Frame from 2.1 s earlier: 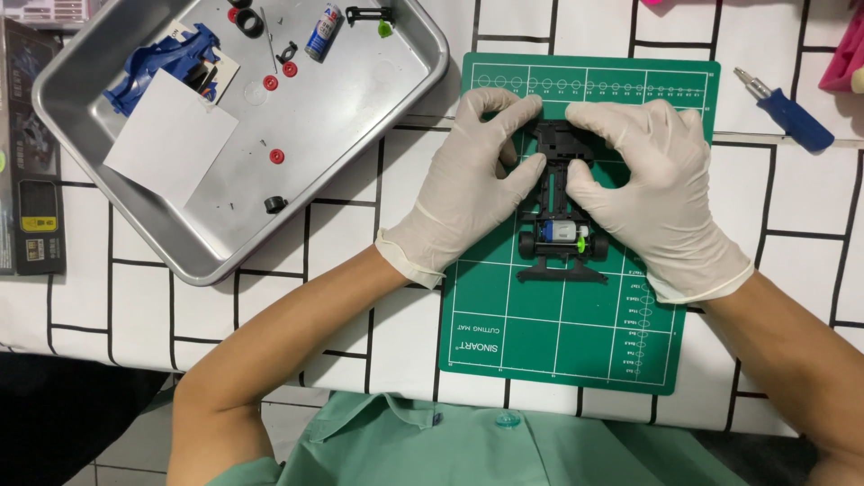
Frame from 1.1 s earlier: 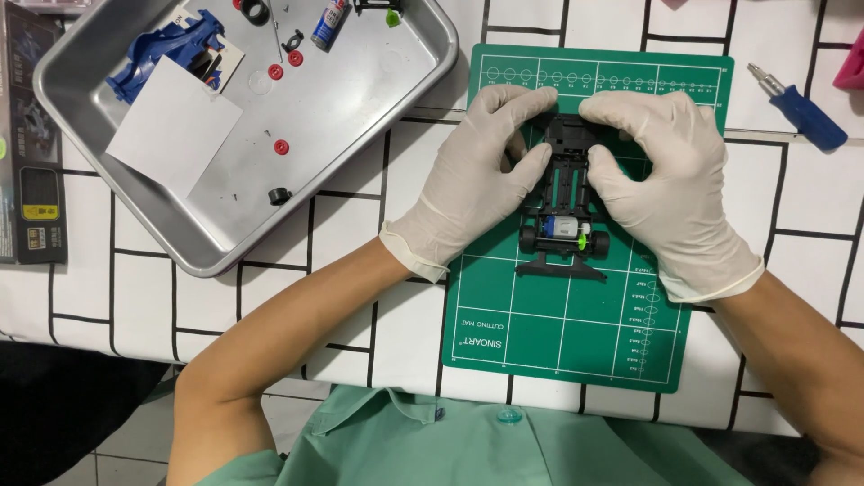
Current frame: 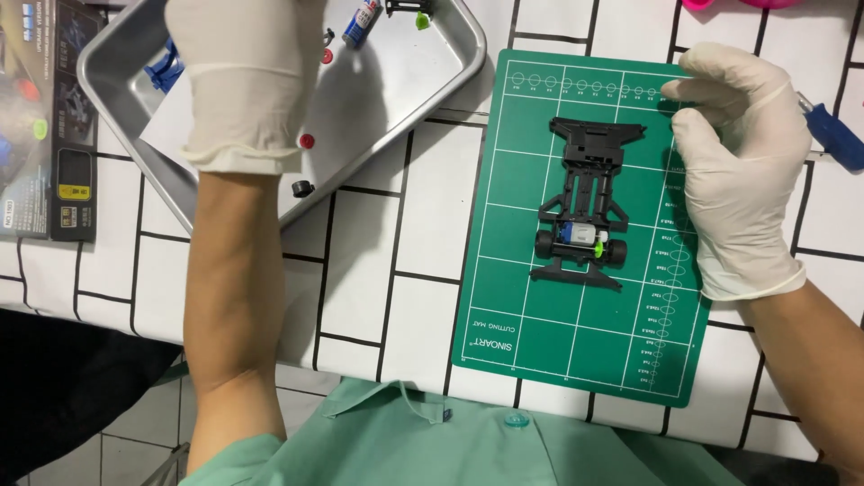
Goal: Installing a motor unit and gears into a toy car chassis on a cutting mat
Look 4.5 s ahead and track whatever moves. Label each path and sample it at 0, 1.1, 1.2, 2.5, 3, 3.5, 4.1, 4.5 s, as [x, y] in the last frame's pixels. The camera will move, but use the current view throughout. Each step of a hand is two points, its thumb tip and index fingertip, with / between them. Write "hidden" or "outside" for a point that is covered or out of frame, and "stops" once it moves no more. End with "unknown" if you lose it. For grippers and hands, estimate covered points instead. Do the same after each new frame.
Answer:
thin metal axle: hidden [325, 24] [326, 23] hidden [661, 160] [733, 119] [711, 116] [691, 114]
left hand: outside/[346, 8] [301, 57]/[304, 46] [298, 42]/[302, 29] [568, 139]/[570, 134] [627, 189]/[622, 178] outside [355, 4]/[369, 5] outside
right hand: [687, 114]/[701, 60] [683, 119]/[675, 86] [683, 119]/[674, 84] [672, 123]/[687, 101] [628, 171]/[648, 159] [711, 120]/[705, 110] [691, 112]/[695, 102] [671, 113]/[679, 108]

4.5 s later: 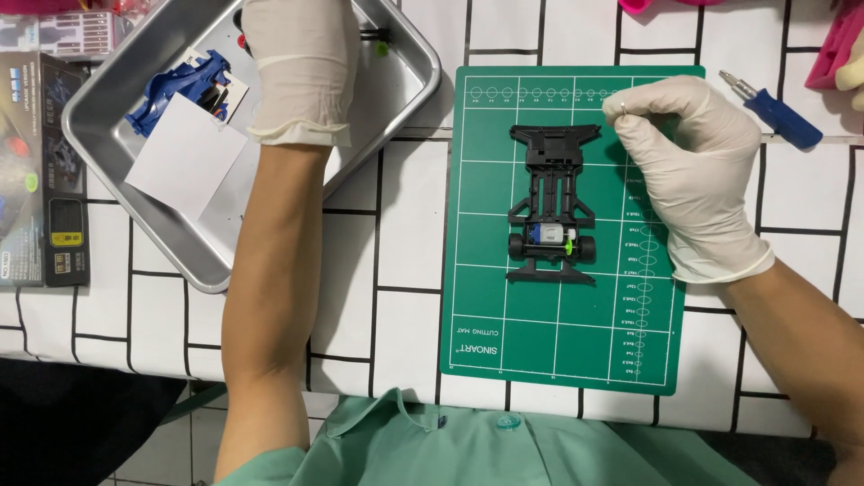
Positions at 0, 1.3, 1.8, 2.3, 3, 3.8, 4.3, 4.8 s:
thin metal axle: [625, 109] [566, 95] [567, 102] [571, 116] hidden hidden hidden hidden
black wheel hub: hidden [546, 111] [547, 118] [553, 134] [553, 137] stops
left hand: [377, 21]/[384, 26] [553, 127]/[559, 81] [550, 138]/[551, 96] [549, 131]/[564, 105] [552, 133]/[562, 106] [551, 128]/[561, 114] [551, 138]/[559, 112] [543, 124]/[564, 113]
right hand: [614, 109]/[620, 104] [578, 103]/[566, 110] [580, 105]/[569, 101] [575, 127]/[571, 128] [590, 126]/[575, 131] [570, 146]/[562, 144] [593, 132]/[578, 135] [568, 153]/[561, 156]

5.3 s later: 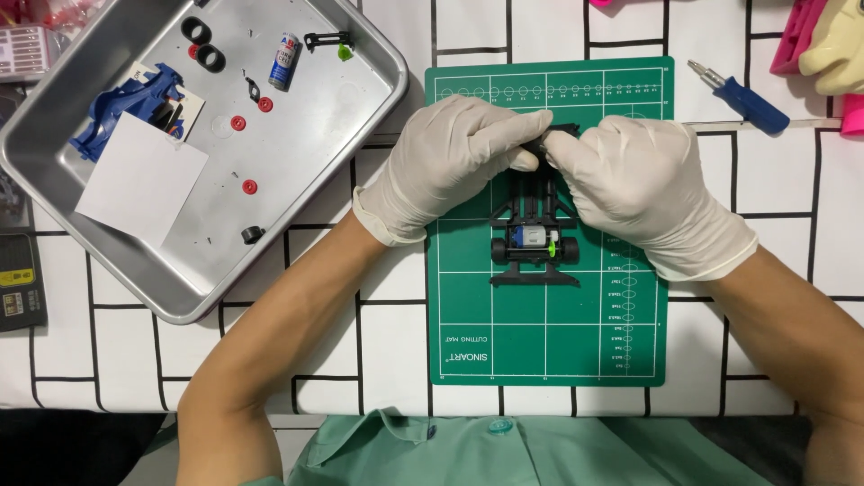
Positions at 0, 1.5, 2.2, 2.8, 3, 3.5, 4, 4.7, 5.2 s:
thin metal axle: hidden hidden hidden hidden hidden hidden hidden [573, 134] [593, 132]
left hand: [537, 148]/[541, 114] [530, 151]/[548, 124] [551, 128]/[537, 174] [533, 155]/[544, 134] [527, 144]/[546, 120] [538, 150]/[548, 141] [530, 137]/[560, 110] [530, 138]/[536, 95] [539, 142]/[548, 101]
right hand: [596, 139]/[566, 147] [547, 163]/[543, 167] [552, 156]/[540, 189] [563, 147]/[554, 157] [546, 153]/[545, 160] [546, 164]/[540, 181] [557, 144]/[562, 158] [558, 137]/[562, 132] [569, 124]/[571, 124]

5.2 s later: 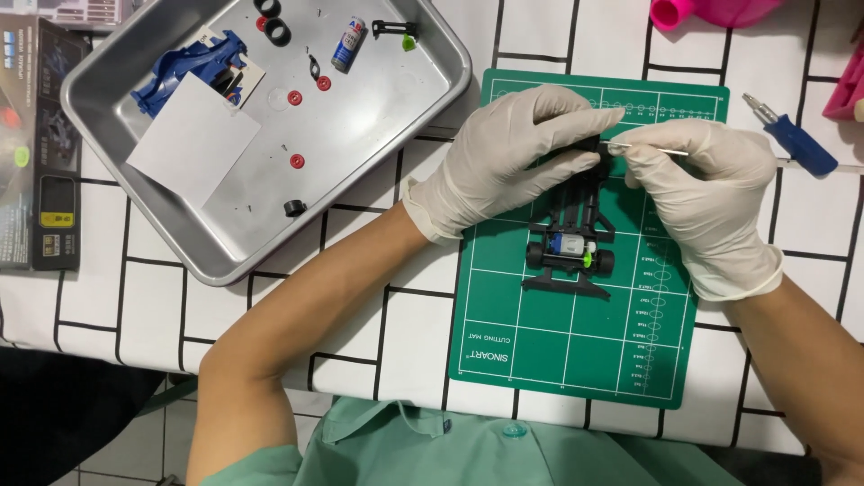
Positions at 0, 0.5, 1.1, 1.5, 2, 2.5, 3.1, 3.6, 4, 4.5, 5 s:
thin metal axle: [649, 149] [647, 134] [677, 107] [696, 98] [722, 86] [698, 114] [684, 128] [646, 146] hidden hidden hidden
black wheel hub: [603, 147] [601, 160] [652, 136] [638, 123] [655, 118] [654, 114] [642, 126] [606, 144] [607, 146] [602, 148] [602, 154]
black rubber tire: [277, 31] [277, 31] [277, 31] [277, 31] hidden hidden [590, 112] [595, 136] [597, 143] [598, 146] [600, 152]
left hand: [594, 152]/[616, 112] [605, 177]/[623, 126] [591, 141]/[596, 98] [588, 115]/[595, 79] [287, 58]/[300, 57] [298, 74]/[308, 70] [593, 132]/[616, 90] [589, 162]/[600, 109] [591, 167]/[602, 117] [590, 166]/[606, 120] [593, 174]/[610, 127]
right hand: [626, 138]/[628, 138] [611, 147]/[629, 138] [661, 116]/[653, 111] [645, 104]/[655, 96] [664, 99]/[668, 96] [657, 115]/[672, 103] [641, 130]/[650, 116] [605, 147]/[624, 134] [607, 143]/[624, 131] [605, 144]/[612, 148] [607, 147]/[608, 156]

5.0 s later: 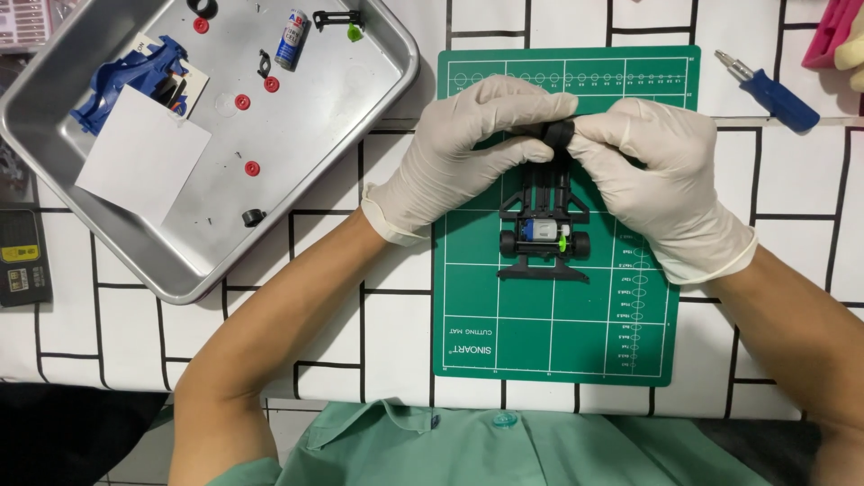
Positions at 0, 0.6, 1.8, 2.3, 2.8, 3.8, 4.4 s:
black wheel hub: [564, 134] [561, 136] [557, 144] [552, 143] [551, 144] [553, 149] [560, 135]
black rubber tire: [556, 134] [554, 136] [552, 144] [547, 144] [543, 146] [544, 151] [552, 137]
left hand: [554, 156]/[566, 105] [550, 159]/[560, 111] [549, 158]/[554, 117] [544, 158]/[549, 117] [545, 154]/[548, 120] [544, 169]/[547, 121] [552, 164]/[552, 93]
right hand: [569, 126]/[570, 135] [570, 128]/[573, 141] [563, 144]/[567, 143] [562, 137]/[567, 152] [560, 134]/[565, 156] [563, 144]/[565, 152] [571, 127]/[571, 136]

